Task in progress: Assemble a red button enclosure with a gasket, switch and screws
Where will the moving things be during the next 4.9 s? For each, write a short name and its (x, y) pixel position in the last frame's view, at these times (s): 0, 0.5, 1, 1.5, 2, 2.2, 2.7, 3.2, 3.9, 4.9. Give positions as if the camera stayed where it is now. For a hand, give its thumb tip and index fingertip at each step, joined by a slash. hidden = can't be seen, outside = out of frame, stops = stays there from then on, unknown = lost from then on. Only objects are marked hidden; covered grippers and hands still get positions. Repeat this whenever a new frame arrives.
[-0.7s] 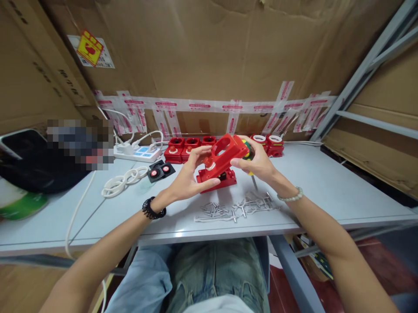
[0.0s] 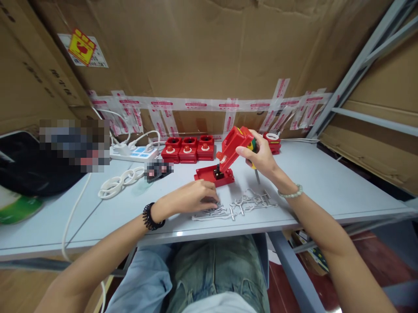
green and yellow screwdriver: (252, 151) (252, 148) (249, 148) (248, 157) (243, 160) (243, 161) (244, 161) (245, 161) (245, 165) (248, 167)
red enclosure cover: (233, 148) (232, 147) (232, 148) (229, 156) (225, 160) (225, 160) (226, 159) (226, 160) (226, 162) (227, 164)
white plastic ring: hidden hidden hidden (215, 155) (212, 159) (212, 159) (212, 159) (211, 160) (212, 160) (212, 165)
left hand: (219, 205)/(219, 206) (189, 164)/(188, 161) (142, 174)/(136, 167) (221, 169)/(221, 141) (218, 177)/(218, 145) (218, 178)/(219, 145) (217, 182)/(215, 139) (213, 176)/(216, 143) (215, 170)/(212, 150) (213, 183)/(218, 153)
right hand: (233, 148)/(237, 136) (232, 151)/(238, 137) (229, 155)/(236, 137) (224, 176)/(228, 139) (221, 181)/(224, 142) (221, 182)/(226, 142) (221, 183)/(226, 142) (222, 183)/(227, 142) (220, 184)/(226, 144) (222, 188)/(226, 144)

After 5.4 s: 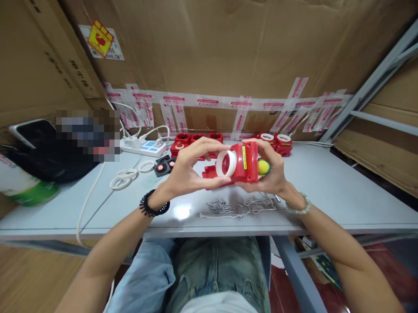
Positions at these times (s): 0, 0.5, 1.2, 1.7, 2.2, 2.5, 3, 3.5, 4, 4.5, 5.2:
green and yellow screwdriver: (264, 168) (262, 172) (264, 168) (264, 166) (262, 163) (262, 163) (260, 167) (262, 165) (259, 169) (264, 162) (272, 184)
red enclosure cover: (242, 163) (241, 166) (242, 163) (243, 163) (241, 158) (241, 159) (238, 162) (241, 159) (238, 162) (243, 162) (256, 192)
white plastic ring: (226, 164) (225, 162) (227, 163) (228, 163) (227, 156) (228, 156) (225, 161) (228, 157) (225, 159) (229, 161) (238, 181)
left hand: (231, 182)/(232, 149) (233, 183)/(231, 148) (227, 180)/(238, 151) (229, 181)/(240, 150) (229, 177)/(233, 140) (228, 180)/(233, 142) (229, 170)/(229, 142) (230, 181)/(237, 147) (228, 168)/(229, 145) (229, 179)/(236, 151) (236, 194)/(251, 170)
right hand: (234, 188)/(244, 144) (231, 189)/(242, 146) (234, 187)/(244, 143) (235, 187)/(243, 143) (234, 181)/(244, 141) (233, 181)/(243, 141) (233, 184)/(242, 143) (233, 181)/(243, 141) (232, 182)/(242, 144) (236, 186)/(241, 144) (255, 173)/(254, 181)

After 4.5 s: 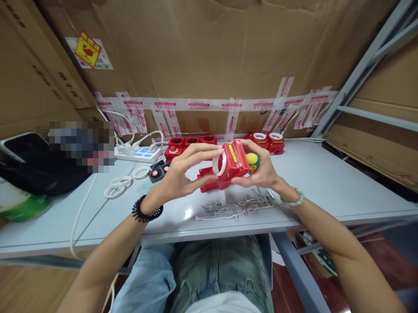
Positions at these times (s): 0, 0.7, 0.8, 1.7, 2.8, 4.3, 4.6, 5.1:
green and yellow screwdriver: (253, 161) (262, 182) (262, 181) (249, 157) (263, 143) (260, 146) (258, 146) (256, 148)
red enclosure cover: (233, 163) (246, 191) (244, 190) (220, 163) (233, 140) (231, 143) stops
white plastic ring: (219, 163) (228, 181) (228, 180) (226, 156) (243, 134) (240, 136) (239, 137) (236, 140)
black square gasket with pink center: (155, 174) (155, 174) (155, 174) hidden (225, 162) (217, 171) stops
left hand: (220, 179)/(225, 152) (227, 194)/(238, 170) (224, 188)/(240, 168) (209, 167)/(210, 146) (224, 162)/(223, 162) (210, 193)/(212, 163) (188, 174)/(186, 161) (156, 187)/(149, 178)
right hand: (228, 186)/(230, 145) (244, 172)/(246, 180) (243, 171)/(243, 176) (231, 177)/(230, 151) (241, 153)/(247, 132) (238, 156)/(245, 136) (238, 157)/(244, 136) (237, 158)/(242, 138)

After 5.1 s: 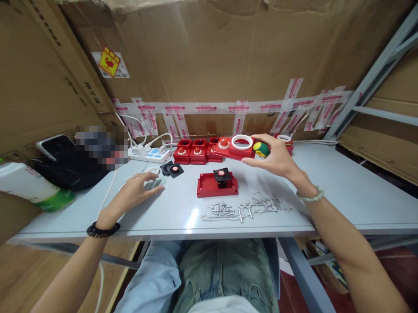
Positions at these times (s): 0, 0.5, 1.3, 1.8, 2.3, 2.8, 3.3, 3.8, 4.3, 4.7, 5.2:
left hand: (164, 186)/(158, 178) (176, 174)/(172, 166) (226, 177)/(225, 170) (226, 177)/(224, 170) (226, 182)/(226, 163) (226, 181)/(225, 165) (225, 178)/(224, 168) (224, 178)/(224, 167) (213, 173)/(213, 166) (221, 177)/(218, 164) (222, 178)/(218, 163)

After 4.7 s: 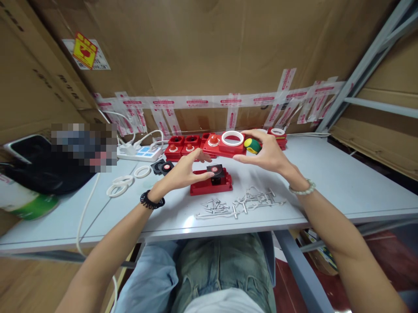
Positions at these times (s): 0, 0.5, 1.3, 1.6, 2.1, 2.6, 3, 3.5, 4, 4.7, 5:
green and yellow screwdriver: (253, 146) (253, 145) (237, 160) (242, 158) (226, 165) (229, 165) (229, 167) (229, 166) (230, 165) (233, 166) (234, 167)
red enclosure cover: (225, 144) (226, 144) (211, 165) (209, 168) (209, 172) (209, 174) stops
white plastic ring: (233, 138) (234, 137) (217, 157) (214, 160) (214, 165) (215, 167) stops
left hand: (215, 173)/(211, 161) (216, 174)/(211, 159) (215, 176)/(214, 148) (214, 179)/(214, 153) (216, 183)/(215, 159) (216, 186)/(215, 162) stops
right hand: (233, 158)/(237, 136) (235, 157)/(239, 136) (220, 176)/(221, 152) (221, 163)/(224, 156) (217, 173)/(222, 173) (220, 174)/(223, 175) (222, 175)/(219, 174) (224, 175)/(217, 172) (225, 174)/(217, 172) (227, 176)/(219, 170) (226, 179)/(216, 167)

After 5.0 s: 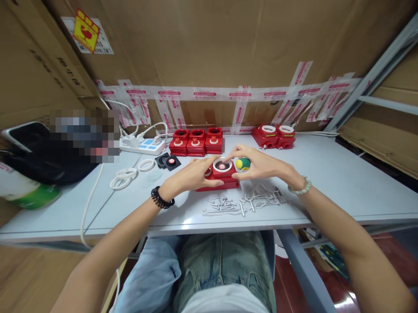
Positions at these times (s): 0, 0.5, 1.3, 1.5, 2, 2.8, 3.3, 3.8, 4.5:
green and yellow screwdriver: (243, 163) (240, 164) (281, 143) (262, 159) (244, 172) (273, 145) (264, 140) stops
silver screw: hidden hidden hidden hidden (223, 205) (234, 172) (231, 158) stops
right hand: (234, 176)/(224, 163) (231, 182)/(225, 162) (277, 119)/(271, 137) (246, 149)/(255, 157) (237, 170)/(240, 172) (266, 134)/(273, 139) (263, 132)/(267, 134) stops

